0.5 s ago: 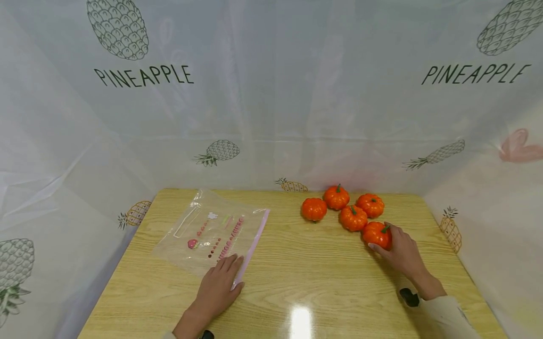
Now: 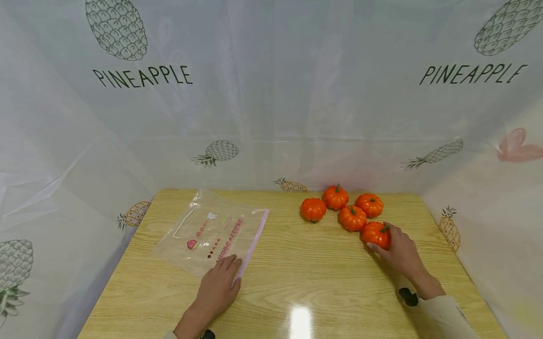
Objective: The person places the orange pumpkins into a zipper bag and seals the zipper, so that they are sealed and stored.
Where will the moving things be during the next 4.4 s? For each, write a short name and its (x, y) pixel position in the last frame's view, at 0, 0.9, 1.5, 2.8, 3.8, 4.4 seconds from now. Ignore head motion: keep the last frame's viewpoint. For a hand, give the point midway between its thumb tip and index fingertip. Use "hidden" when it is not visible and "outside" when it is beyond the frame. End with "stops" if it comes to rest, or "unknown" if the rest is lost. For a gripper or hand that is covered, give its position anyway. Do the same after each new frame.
small orange pumpkin: (376, 235) (375, 236) (375, 238) (294, 260) (261, 245) (257, 246)
left hand: (240, 274) (239, 274) (236, 267) (236, 257) (238, 253) (240, 251)
right hand: (383, 238) (383, 239) (381, 240) (295, 264) (260, 248) (255, 248)

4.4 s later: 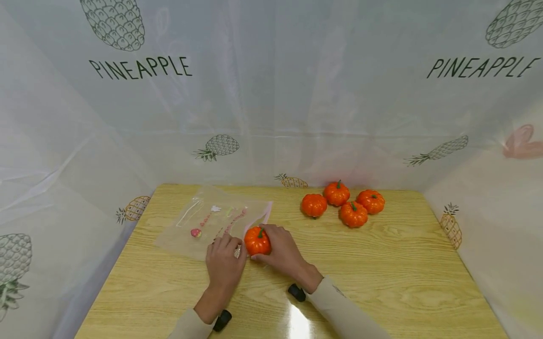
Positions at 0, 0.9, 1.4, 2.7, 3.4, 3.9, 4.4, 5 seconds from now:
small orange pumpkin: (258, 242) (257, 240) (251, 237) (241, 237) stops
right hand: (256, 245) (256, 243) (254, 242) (264, 238) (329, 231) (362, 229) (369, 224) (365, 220)

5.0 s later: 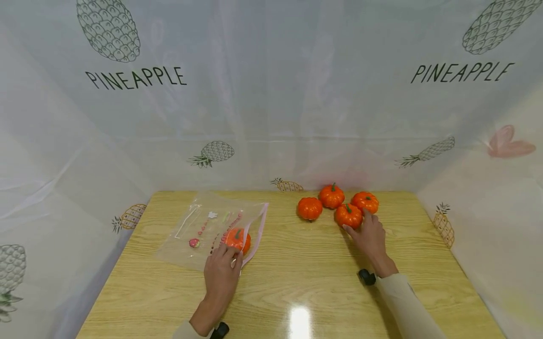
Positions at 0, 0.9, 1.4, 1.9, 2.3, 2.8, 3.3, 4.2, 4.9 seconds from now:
small orange pumpkin: (349, 217) (341, 226) (316, 237) (288, 248) (273, 249) (263, 246) (256, 247) (247, 246) (242, 246)
right hand: (358, 221) (350, 232) (323, 242) (294, 253) (278, 254) (267, 250) (260, 250) (251, 250) (250, 251)

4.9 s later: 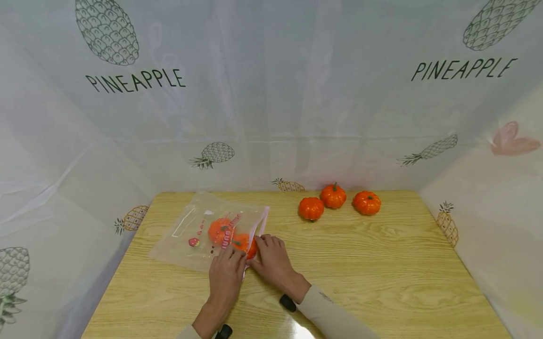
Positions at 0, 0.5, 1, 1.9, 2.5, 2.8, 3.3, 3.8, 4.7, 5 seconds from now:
small orange pumpkin: (243, 247) (239, 247) (235, 250) (228, 251) stops
small orange pumpkin: (311, 209) (311, 209) (311, 209) (311, 209) (311, 209) (310, 209) (308, 211) (299, 220) (264, 246) (258, 248)
right hand: (252, 252) (250, 254) (250, 258) (306, 223) (315, 211) (314, 210) (313, 213) (303, 221) (266, 250) (258, 252)

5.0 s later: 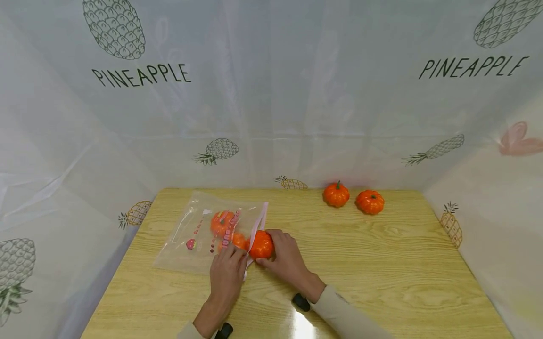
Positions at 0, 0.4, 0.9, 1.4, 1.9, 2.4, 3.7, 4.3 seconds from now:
small orange pumpkin: (234, 244) (234, 244) (234, 244) (234, 244) (234, 244) (234, 244) (234, 244) (199, 240)
small orange pumpkin: (260, 245) (255, 244) (249, 243) (250, 242) (239, 243) (233, 245) (232, 244) (228, 239)
right hand: (261, 249) (255, 249) (251, 248) (257, 247) (249, 253) (248, 255) (317, 222) (326, 217)

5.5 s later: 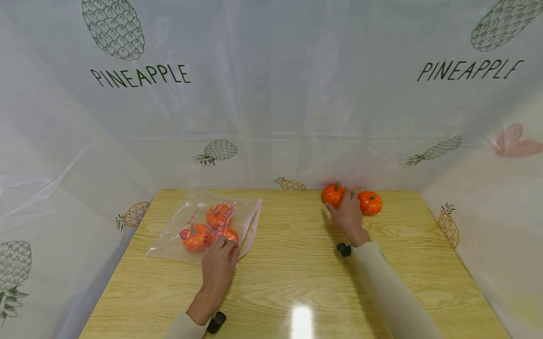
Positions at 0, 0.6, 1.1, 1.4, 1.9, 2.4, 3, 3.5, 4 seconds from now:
small orange pumpkin: (333, 196) (332, 195) (320, 205) (300, 216) (277, 232) (262, 240) (253, 242) (249, 242) (240, 242)
right hand: (340, 197) (339, 196) (326, 207) (305, 219) (281, 236) (264, 243) (253, 245) (251, 245) (242, 248)

